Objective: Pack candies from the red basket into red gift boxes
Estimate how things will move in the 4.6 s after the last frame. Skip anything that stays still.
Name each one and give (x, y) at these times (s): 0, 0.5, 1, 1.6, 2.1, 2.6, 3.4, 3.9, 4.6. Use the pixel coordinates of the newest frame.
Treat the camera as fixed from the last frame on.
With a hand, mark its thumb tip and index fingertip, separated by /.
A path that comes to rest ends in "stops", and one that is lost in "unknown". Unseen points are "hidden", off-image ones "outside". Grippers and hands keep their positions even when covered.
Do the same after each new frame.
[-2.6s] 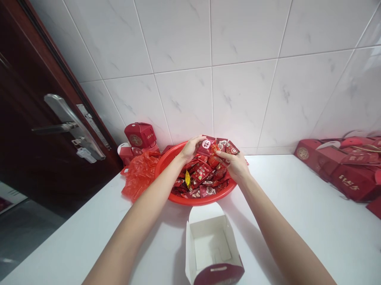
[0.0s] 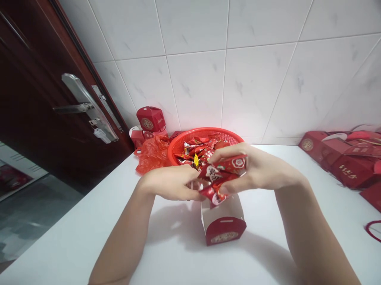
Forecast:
handful of red-wrapped candies: (219, 178) (222, 201) (222, 209) (220, 215) (215, 217) (218, 217) hidden hidden hidden
small red gift box with white lining: (223, 221) (221, 220) (221, 222) (221, 219) (219, 214) (223, 217) (219, 212) (227, 212) (271, 207)
left hand: (204, 197)/(202, 199) (192, 206)/(202, 205) (196, 208)/(204, 208) (194, 205)/(201, 207) (193, 206)/(197, 208) (209, 208)/(198, 205) (211, 192)/(212, 181) (230, 202)/(210, 209) (279, 220)/(283, 207)
right hand: (221, 190)/(207, 172) (225, 210)/(213, 205) (227, 205)/(220, 202) (232, 199)/(229, 205) (223, 206)/(225, 213) (232, 238)/(232, 197) (233, 253)/(231, 212) (247, 214)/(248, 199) (268, 217)/(270, 200)

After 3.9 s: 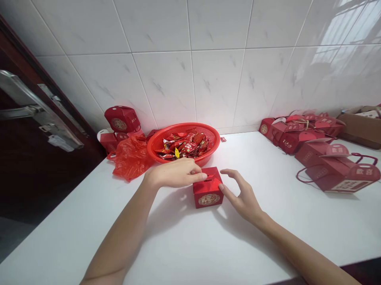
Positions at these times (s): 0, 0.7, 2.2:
small red gift box with white lining: (207, 188) (245, 179) hidden
left hand: (207, 176)/(192, 186) (242, 181)/(245, 173) (145, 130)/(145, 127)
right hand: (221, 183)/(221, 173) (237, 183)/(237, 171) (258, 177)/(255, 165)

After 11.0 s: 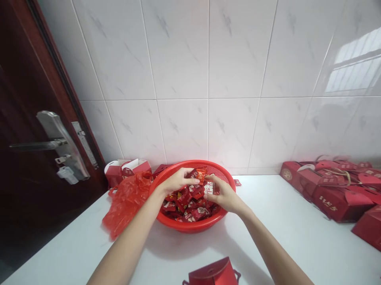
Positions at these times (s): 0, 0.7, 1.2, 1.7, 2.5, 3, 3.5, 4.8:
red plastic basket of candies: (192, 196) (192, 196) (202, 202) (212, 211) stops
white candy packet with red hearts: (208, 188) (207, 187) (213, 203) (217, 209) (214, 195) (214, 197) (216, 198) (221, 194)
left hand: (202, 182)/(202, 180) (194, 180)/(195, 179) (217, 191)/(212, 194) (220, 189)/(216, 202) (214, 194)/(215, 181) (220, 201)/(221, 195) (212, 185)/(216, 185) (211, 179)/(204, 203)
right hand: (205, 195)/(203, 179) (205, 191)/(208, 187) (210, 217)/(209, 221) (216, 217)/(214, 223) (221, 199)/(220, 188) (219, 206)/(221, 192) (227, 196)/(225, 194) (228, 195)/(223, 203)

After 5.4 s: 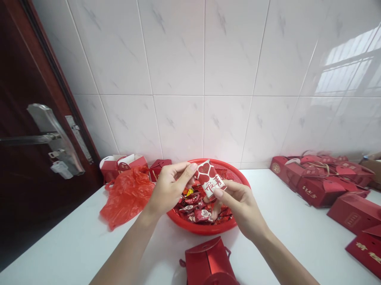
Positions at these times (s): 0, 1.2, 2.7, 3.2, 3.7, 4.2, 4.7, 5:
left hand: (198, 164)/(192, 183) (197, 164)/(187, 182) (198, 174)/(199, 163) (201, 174)/(200, 161) (201, 175)/(201, 163) (199, 179)/(212, 167) (198, 180)/(208, 180) (197, 181)/(203, 187)
right hand: (215, 189)/(207, 193) (211, 198)/(204, 204) (220, 191)/(217, 180) (218, 191)/(225, 189) (217, 192)/(219, 185) (218, 194)/(217, 188) (218, 195)/(217, 194) (217, 196)/(215, 199)

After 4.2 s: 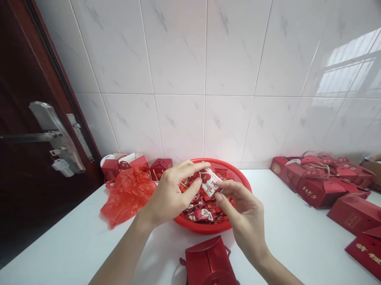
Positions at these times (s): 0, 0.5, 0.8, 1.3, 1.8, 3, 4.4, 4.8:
white candy packet with red hearts: (209, 180) (210, 183) (209, 184) (213, 189) (221, 180) (224, 186) stops
left hand: (200, 178)/(212, 166) (199, 179)/(208, 179) (198, 180)/(204, 186) (209, 186)/(219, 188) (221, 190)/(218, 188) (210, 186)/(222, 183) (206, 183)/(222, 179) (206, 185)/(222, 179)
right hand: (218, 193)/(218, 187) (219, 194)/(217, 193) (217, 195)/(215, 198) (215, 194)/(212, 185) (228, 183)/(234, 167) (223, 192)/(223, 175) stops

